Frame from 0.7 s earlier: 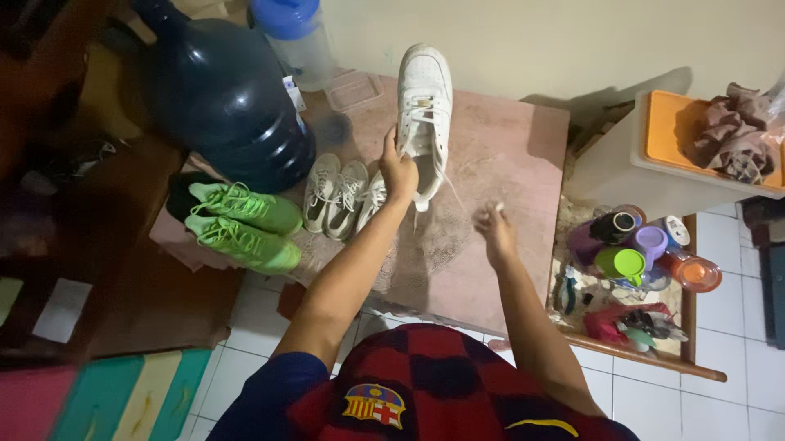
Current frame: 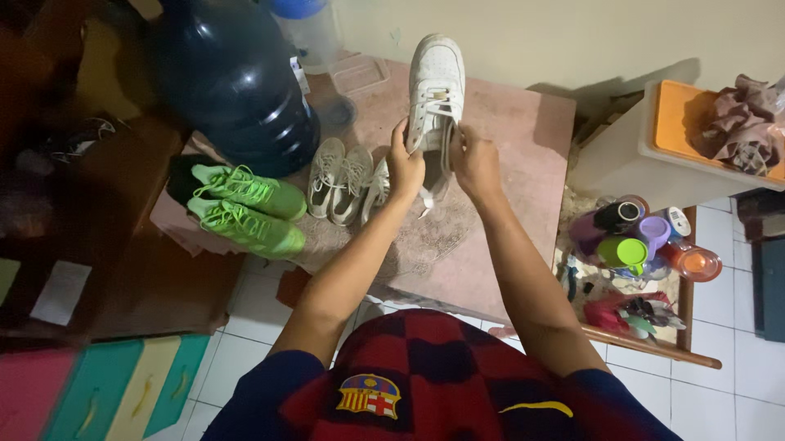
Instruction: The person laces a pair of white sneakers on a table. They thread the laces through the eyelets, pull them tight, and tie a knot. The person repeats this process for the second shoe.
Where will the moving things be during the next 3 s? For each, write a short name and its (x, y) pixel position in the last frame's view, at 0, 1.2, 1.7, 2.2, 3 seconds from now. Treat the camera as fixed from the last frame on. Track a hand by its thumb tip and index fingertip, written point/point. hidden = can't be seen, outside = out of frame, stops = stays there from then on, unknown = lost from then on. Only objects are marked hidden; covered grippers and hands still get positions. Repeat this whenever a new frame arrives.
white lace-up sneaker: (435, 113) (446, 134) (443, 191) (445, 218) (446, 221)
left hand: (418, 144)/(407, 118) (448, 166)/(442, 172) (405, 152)/(412, 157) (412, 150)/(420, 153) (440, 231)/(432, 220)
right hand: (457, 134)/(457, 124) (463, 149)/(465, 150) (459, 193)/(464, 201) (457, 215)/(463, 221) (497, 186)/(487, 190)

